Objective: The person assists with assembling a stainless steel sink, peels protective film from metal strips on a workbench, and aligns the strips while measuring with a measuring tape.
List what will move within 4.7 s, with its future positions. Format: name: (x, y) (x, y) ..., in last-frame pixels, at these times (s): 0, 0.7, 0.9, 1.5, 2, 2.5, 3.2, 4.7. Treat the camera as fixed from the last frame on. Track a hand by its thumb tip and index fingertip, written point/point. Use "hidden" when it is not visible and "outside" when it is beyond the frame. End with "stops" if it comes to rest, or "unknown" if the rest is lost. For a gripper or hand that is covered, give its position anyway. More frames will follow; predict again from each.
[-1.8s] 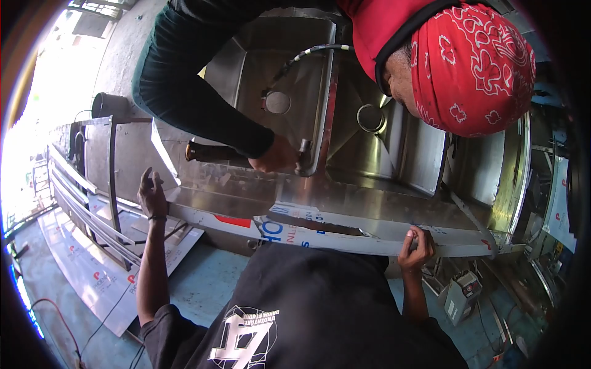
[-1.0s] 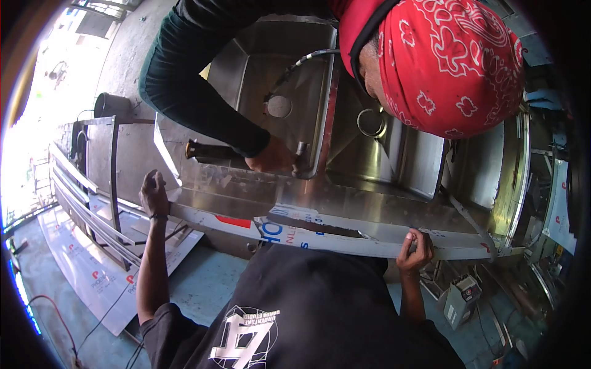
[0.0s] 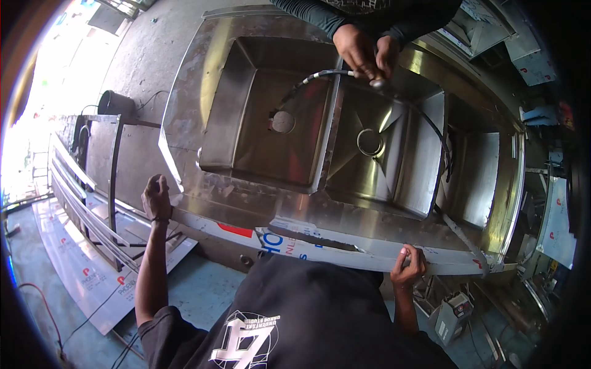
left hand: (162, 174)/(161, 173) (162, 173)/(161, 174) (162, 174)/(161, 174) (161, 174)/(159, 172) (161, 174)/(158, 172) (128, 208)/(128, 204) (120, 179)/(122, 179) (141, 74)/(147, 72)
right hand: (405, 247)/(406, 244) (405, 247)/(406, 244) (401, 244)/(405, 240) (394, 206)/(401, 199) (324, 246)/(326, 240) (161, 215)/(161, 198) (164, 197)/(176, 181) (154, 99)/(164, 105)

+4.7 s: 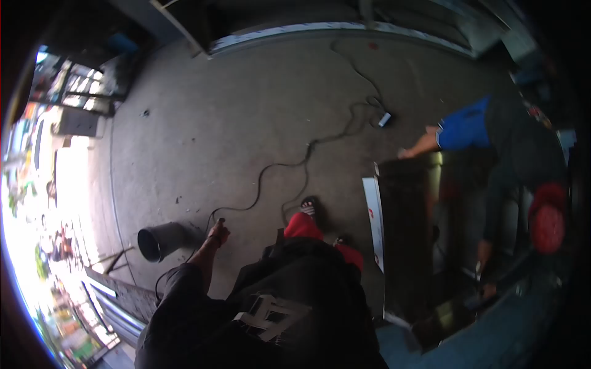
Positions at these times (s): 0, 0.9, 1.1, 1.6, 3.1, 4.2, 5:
short stainless steel strip: (199, 361) (199, 361) (199, 361) (199, 361) (199, 361) (101, 293) (101, 292)
left hand: (226, 227)/(230, 220) (232, 226)/(238, 230) (218, 197)/(227, 202) (164, 201)/(171, 203) (124, 299)/(127, 301) (115, 302)/(116, 302) (114, 299)/(115, 300)
right hand: (374, 298)/(377, 294) (210, 62)/(217, 59) (139, 73)/(143, 71) (172, 108)/(175, 108) (84, 253)/(85, 254) (111, 291)/(114, 297) (111, 292)/(114, 297)

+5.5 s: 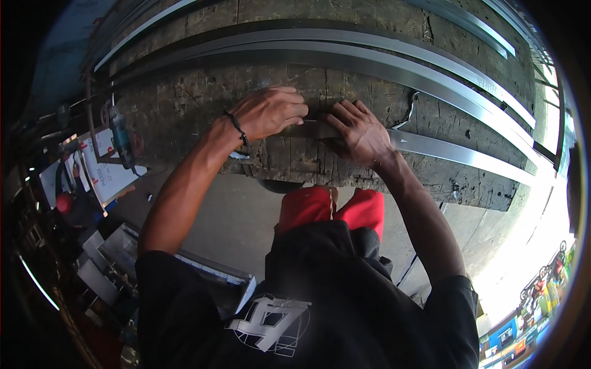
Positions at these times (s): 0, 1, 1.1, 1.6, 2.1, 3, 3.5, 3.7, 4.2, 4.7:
short stainless steel strip: (420, 145) (421, 145) (421, 145) (421, 146) (419, 145) (379, 143) (378, 145) (380, 144) (377, 142) (376, 141)
left hand: (302, 119)/(295, 113) (302, 118)/(298, 113) (301, 118)/(297, 113) (299, 120)/(296, 114) (298, 121)/(295, 114) (246, 200)/(243, 201) (254, 193)/(253, 189) (282, 172)/(275, 152) (292, 154)/(281, 127) (294, 155)/(281, 127)
right hand: (329, 138)/(326, 116) (330, 139)/(325, 115) (330, 139)/(326, 116) (331, 139)/(325, 115) (330, 139)/(325, 113) (285, 123)/(277, 120) (284, 125)/(275, 124) (284, 124)/(277, 121) (255, 111)/(252, 108) (258, 111)/(262, 107)

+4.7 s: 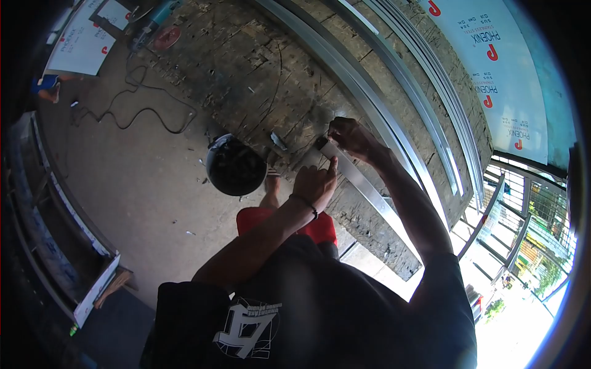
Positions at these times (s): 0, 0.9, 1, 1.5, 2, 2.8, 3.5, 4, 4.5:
short stainless steel strip: (378, 199) (392, 212) (392, 212) (392, 212) (403, 232) (398, 246) (381, 225) (361, 216) (370, 221)
left hand: (326, 175)/(334, 151) (287, 200)/(286, 198) (279, 198)/(277, 198) (229, 177)/(220, 180) (220, 225)/(215, 232) (266, 236)/(259, 237) (307, 186)/(304, 183) (307, 191)/(304, 184) (291, 191)/(288, 188)
right hand: (331, 129)/(332, 128) (298, 200)/(301, 187) (301, 204)/(305, 190) (406, 232)/(417, 222) (402, 238)/(412, 229) (393, 247)/(400, 242) (331, 172)/(325, 163) (304, 159)/(303, 155) (299, 171)/(302, 162)

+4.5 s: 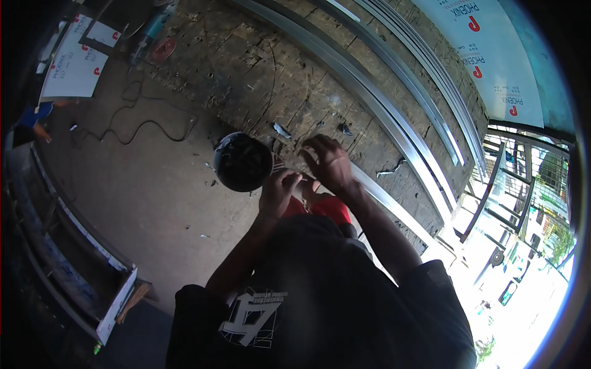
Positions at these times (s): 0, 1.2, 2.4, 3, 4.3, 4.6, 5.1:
short stainless steel strip: (374, 190) (394, 207) (400, 205) (401, 202) (406, 191) (404, 185) (395, 177)
left hand: (299, 175)/(296, 173) (332, 152)/(327, 149) (338, 138)/(331, 134) (345, 120)/(337, 119) (322, 132)/(320, 131) (326, 127)/(324, 127) (327, 122)/(325, 126)
right hand: (303, 154)/(305, 145) (372, 194)/(375, 179) (378, 184)/(384, 174) (382, 178)/(386, 168) (376, 174)/(382, 168) (358, 158)/(367, 142) (335, 139)/(336, 121)

